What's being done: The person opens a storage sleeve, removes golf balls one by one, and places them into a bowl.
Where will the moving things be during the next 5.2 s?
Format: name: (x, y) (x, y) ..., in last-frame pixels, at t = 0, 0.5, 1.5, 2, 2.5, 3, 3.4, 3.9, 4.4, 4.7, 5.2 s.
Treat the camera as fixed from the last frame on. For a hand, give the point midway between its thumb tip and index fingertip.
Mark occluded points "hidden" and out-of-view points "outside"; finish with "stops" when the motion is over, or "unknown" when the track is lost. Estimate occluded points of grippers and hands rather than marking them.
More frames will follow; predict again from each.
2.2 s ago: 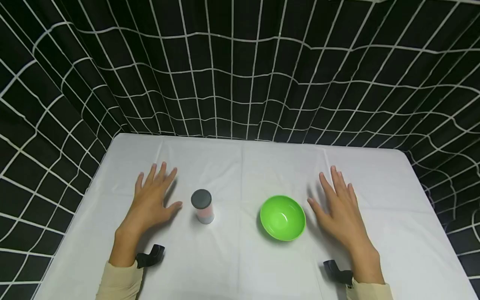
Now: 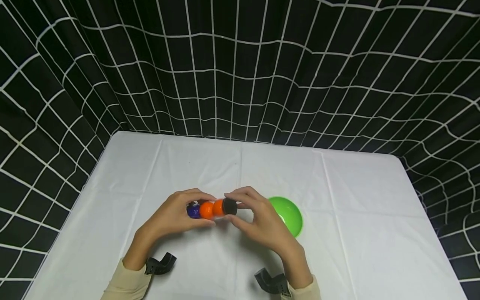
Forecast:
clear plastic tube: (210, 209) (210, 215) (207, 211) (206, 210) (198, 201) (194, 199) (191, 196) (192, 197) (195, 195) stops
dark gray round cap: (229, 206) (230, 217) (228, 214) (228, 213) (233, 200) (222, 211) (222, 216) stops
orange golf ball: (220, 208) (220, 215) (218, 211) (217, 210) (209, 198) (205, 195) (203, 193) (204, 193) (208, 193) (213, 195) (214, 197)
orange golf ball: (207, 210) (207, 214) (204, 210) (202, 209) (193, 201) (190, 199) (187, 196) (188, 196) (191, 195) (195, 196) (196, 196)
blue golf ball: (194, 211) (194, 214) (191, 212) (189, 211) (181, 203) (177, 201) (174, 200) (175, 199) (177, 198) (181, 199) hidden
left hand: (229, 208) (227, 212) (225, 207) (224, 206) (216, 199) (213, 196) (210, 194) (210, 193) (213, 193) (217, 194) (217, 193)
right hand: (237, 204) (238, 213) (236, 210) (237, 210) (242, 198) (231, 204) (232, 208) (234, 212) (238, 197) (242, 194) (238, 195)

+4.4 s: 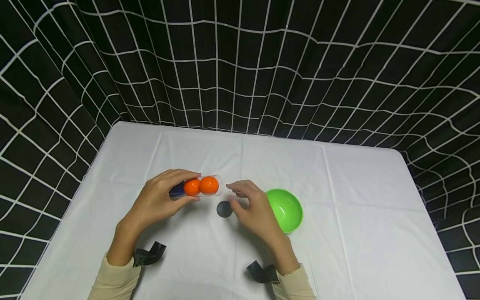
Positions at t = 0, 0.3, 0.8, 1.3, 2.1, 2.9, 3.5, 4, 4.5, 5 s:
orange golf ball: (209, 185) (215, 188) (215, 189) (215, 190) (233, 189) (261, 193) (278, 199) (279, 201) (279, 204) (278, 207)
orange golf ball: (192, 187) (196, 188) (197, 188) (198, 186) (213, 188) (199, 187) stops
blue golf ball: (179, 190) (182, 191) hidden hidden (196, 187) (186, 192) stops
right hand: (239, 189) (243, 187) (239, 188) (237, 189) (245, 187) (268, 191) (282, 196) (284, 198) (284, 201) (284, 195)

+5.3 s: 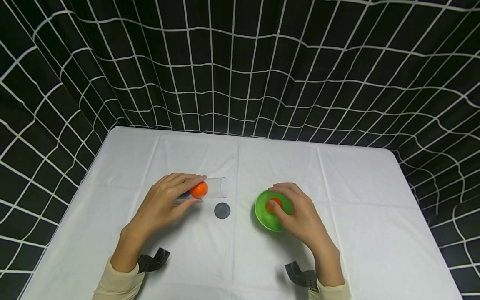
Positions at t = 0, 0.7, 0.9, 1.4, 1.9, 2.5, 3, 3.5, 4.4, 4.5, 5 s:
orange golf ball: (199, 189) (202, 192) (203, 192) (204, 192) (221, 194) (235, 199) (246, 196) (253, 198) (269, 204) (271, 205) (271, 209)
blue golf ball: (185, 195) (187, 192) (188, 191) (190, 188) (203, 191) (217, 194) (200, 192) (190, 194) stops
right hand: (278, 193) (262, 193) (254, 194) (246, 195) (245, 195) (248, 193) (257, 191) (261, 194) (274, 201) (275, 202) (274, 205)

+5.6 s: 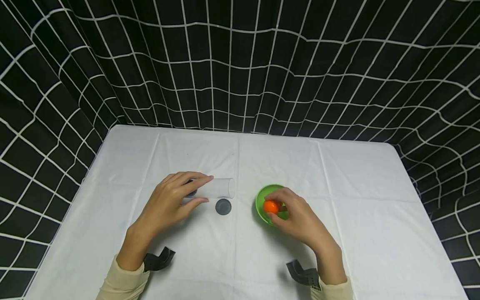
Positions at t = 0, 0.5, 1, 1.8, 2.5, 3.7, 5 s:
blue golf ball: (191, 189) (192, 189) (193, 189) (193, 185) hidden (235, 195) (260, 191)
right hand: (275, 203) (280, 197) (273, 192) (258, 193) (250, 193) (247, 191) (267, 189)

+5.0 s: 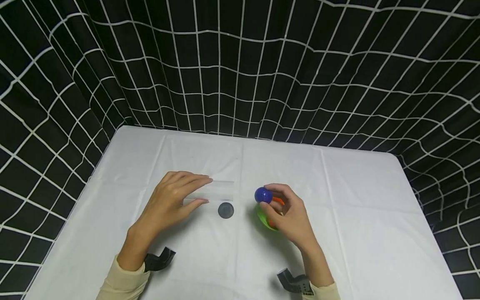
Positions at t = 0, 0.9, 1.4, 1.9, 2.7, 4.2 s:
clear plastic tube: (208, 190) (206, 188) (204, 187) (203, 186) (202, 186) (197, 194)
blue golf ball: (263, 196) (271, 203) (266, 207) stops
right hand: (271, 193) (274, 201) (275, 199) (279, 195) (288, 186) (299, 185)

